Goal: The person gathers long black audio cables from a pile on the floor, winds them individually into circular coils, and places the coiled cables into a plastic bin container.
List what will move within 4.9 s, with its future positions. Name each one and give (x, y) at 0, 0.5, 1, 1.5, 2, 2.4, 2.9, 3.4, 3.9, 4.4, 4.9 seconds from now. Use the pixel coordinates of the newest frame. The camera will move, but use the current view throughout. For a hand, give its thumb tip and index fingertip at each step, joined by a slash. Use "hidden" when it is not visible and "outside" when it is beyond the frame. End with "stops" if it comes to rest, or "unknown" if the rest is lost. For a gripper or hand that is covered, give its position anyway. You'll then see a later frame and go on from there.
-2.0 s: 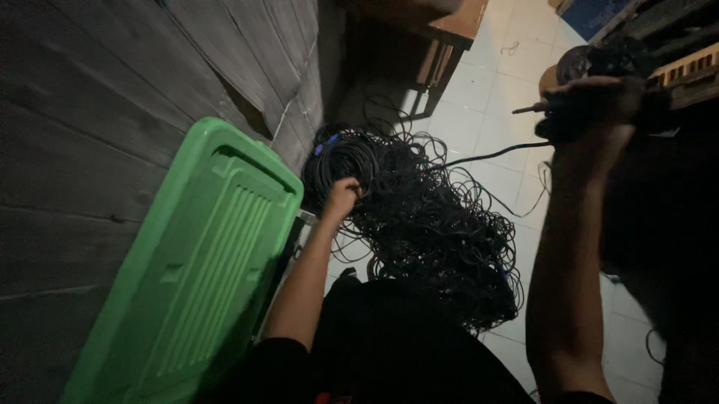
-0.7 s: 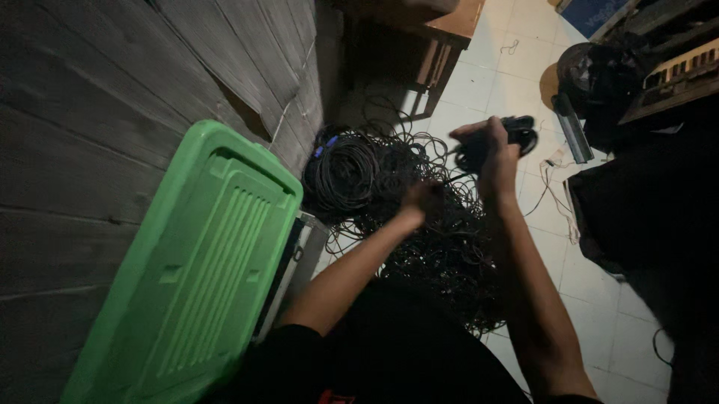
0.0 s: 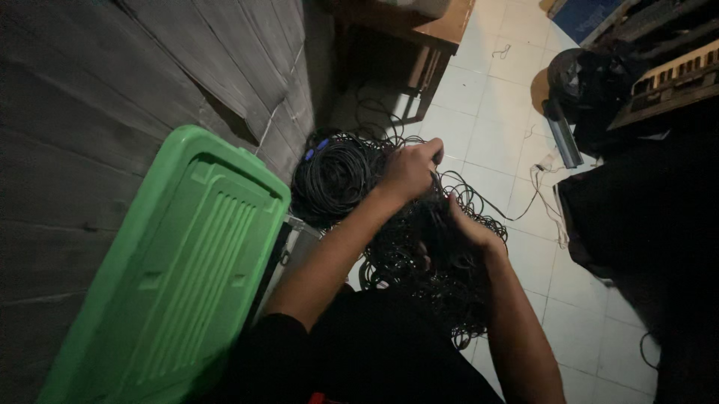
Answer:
black audio cable with silver jack plug: (440, 224) (562, 113) (439, 210) (496, 110) (449, 190) (481, 170) (562, 119) (492, 173) (597, 153) (616, 125) (506, 201)
left hand: (431, 161)/(436, 156) (443, 180)/(447, 186) (425, 125)/(436, 129) (453, 155)/(462, 141) (424, 140)/(441, 134) (452, 123)/(460, 122) (464, 159)/(468, 152) (483, 111)/(504, 113) (544, 139)/(549, 139) (517, 140)/(534, 138) (514, 102)/(532, 106)
right hand: (455, 195)/(436, 204) (561, 91)/(526, 103) (452, 179)/(443, 180) (550, 100)/(479, 106) (458, 156)/(447, 171) (547, 151)/(464, 198) (560, 88)/(541, 80) (526, 141)/(494, 159) (703, 174)/(592, 138) (579, 96)/(558, 142) (551, 162)/(488, 164)

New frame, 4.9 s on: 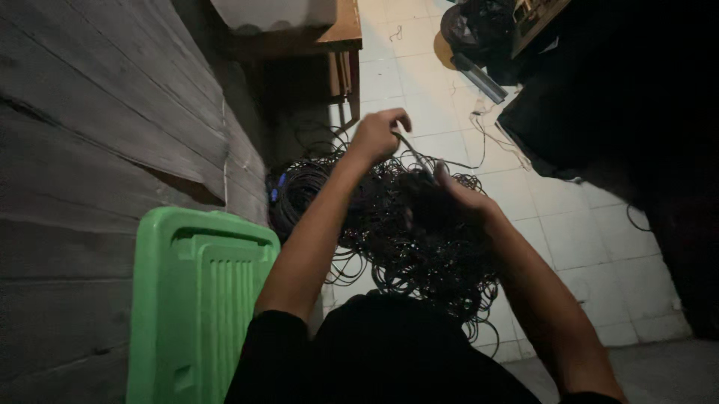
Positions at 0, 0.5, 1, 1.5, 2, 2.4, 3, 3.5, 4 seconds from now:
black audio cable with silver jack plug: (433, 202) (488, 141) (437, 229) (516, 161) (482, 205) (447, 234) (487, 199) (466, 241) (524, 223)
left hand: (391, 132)/(405, 128) (428, 189)/(437, 185) (420, 164)/(433, 164) (452, 206)/(463, 200) (447, 179)/(461, 173) (435, 186)/(443, 177) (438, 212)/(444, 204) (448, 197)/(450, 198) (466, 249)/(471, 248)
right hand: (440, 157)/(403, 183) (483, 114)/(462, 140) (454, 196)/(418, 227) (542, 147)/(499, 134) (464, 185)/(463, 196) (486, 202)/(416, 232) (470, 184)/(472, 209) (515, 211)/(435, 222) (559, 200)/(532, 195)

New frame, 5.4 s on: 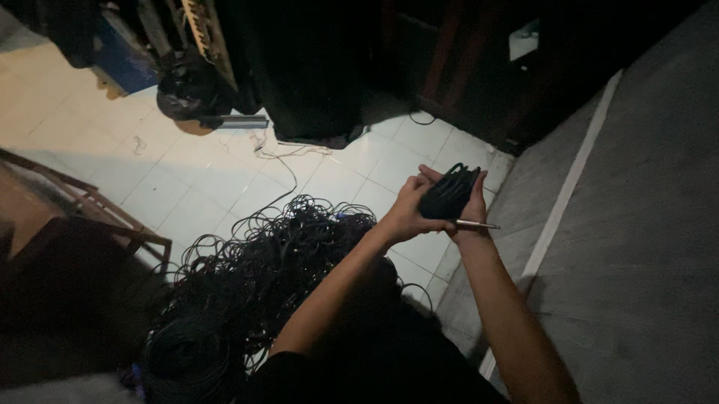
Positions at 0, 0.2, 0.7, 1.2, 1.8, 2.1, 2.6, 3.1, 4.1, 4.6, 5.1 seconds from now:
black audio cable with silver jack plug: (449, 193) (461, 170) (453, 118) (363, 93) (217, 113) (172, 99) (174, 101) (64, 115) outside outside outside
left hand: (450, 231)/(438, 189) (464, 204)/(452, 169) (457, 134)/(438, 122) (375, 96)/(350, 88) (236, 126)/(206, 121) (193, 98)/(177, 108) (178, 98)/(165, 110) (72, 117)/(64, 128) outside outside outside
right hand: (491, 171)/(428, 167) (489, 147)/(443, 149) (469, 98)/(440, 100) (373, 70)/(352, 84) (215, 97)/(205, 109) (185, 67)/(189, 88) (178, 93)/(167, 90) (69, 108)/(59, 112) outside outside outside

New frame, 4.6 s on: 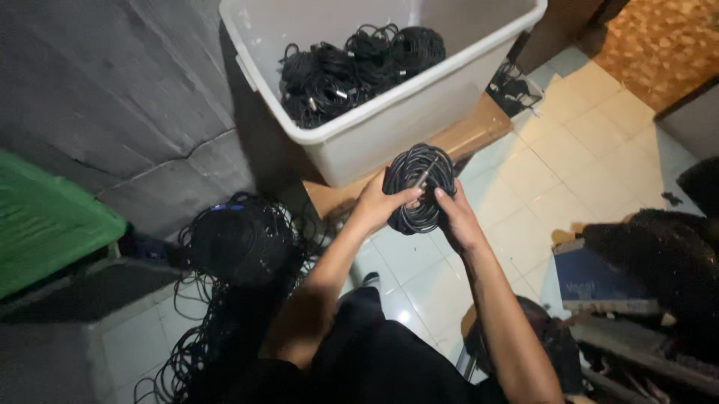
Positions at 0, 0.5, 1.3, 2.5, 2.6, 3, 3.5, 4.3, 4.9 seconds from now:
black audio cable with silver jack plug: (419, 189) (430, 45) outside (418, 14) (417, 15) (422, 15) hidden hidden hidden
left hand: (419, 192)/(414, 179) (427, 47)/(410, 38) outside (414, 28)/(405, 27) (410, 27)/(399, 24) (352, 16)/(344, 7) (230, 152)/(206, 147) outside outside
right hand: (439, 190)/(436, 173) (448, 53)/(450, 35) outside (422, 23)/(427, 15) (418, 17)/(420, 12) (361, 10)/(356, 10) (232, 131)/(218, 131) outside outside

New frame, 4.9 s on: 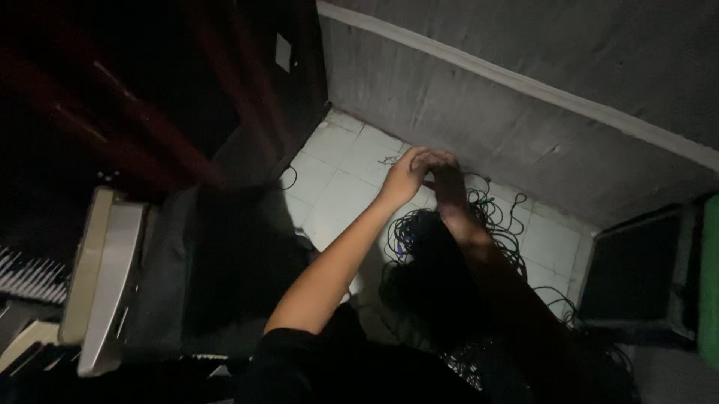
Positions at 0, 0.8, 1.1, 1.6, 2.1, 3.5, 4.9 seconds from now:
left hand: (425, 164)/(428, 151) (428, 96)/(425, 84) (448, 57)/(453, 44) (489, 96)/(500, 99) (559, 203)/(566, 217) outside (517, 403)/outside
right hand: (433, 159)/(431, 153) (433, 87)/(425, 95) (448, 63)/(441, 78) (498, 100)/(499, 103) (560, 210)/(562, 212) outside outside

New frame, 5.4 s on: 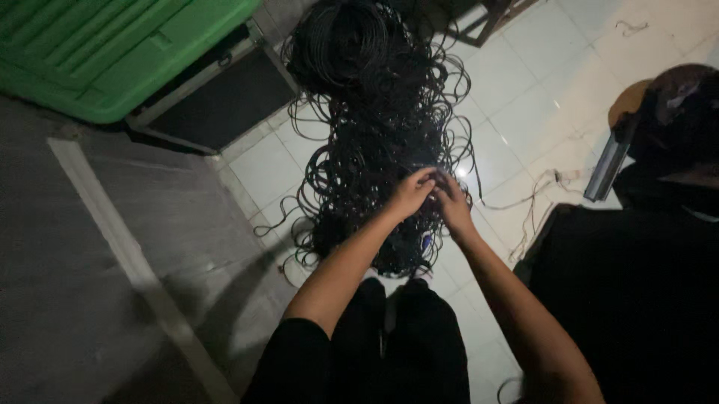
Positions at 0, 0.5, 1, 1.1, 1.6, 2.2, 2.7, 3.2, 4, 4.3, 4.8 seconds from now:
long black audio cable: hidden hidden hidden hidden hidden (416, 131) (410, 134) (400, 181) (410, 135) (394, 124) (403, 69)
left hand: (432, 185)/(434, 172) (417, 167)/(410, 151) (409, 150)/(398, 132) (408, 149)/(398, 131) (407, 148)/(406, 129) (410, 158)/(412, 133) (405, 155)/(409, 137) (395, 197)/(397, 188) (401, 125)/(400, 122) (406, 112)/(400, 83) (369, 160)/(358, 144)
right hand: (436, 191)/(437, 176) (421, 170)/(428, 153) (412, 156)/(418, 139) (408, 154)/(413, 137) (409, 151)/(409, 131) (417, 146)/(418, 138) (411, 149)/(412, 139) (402, 200)/(402, 184) (429, 170)/(437, 125) (411, 156)/(405, 148) (469, 96)/(475, 103)

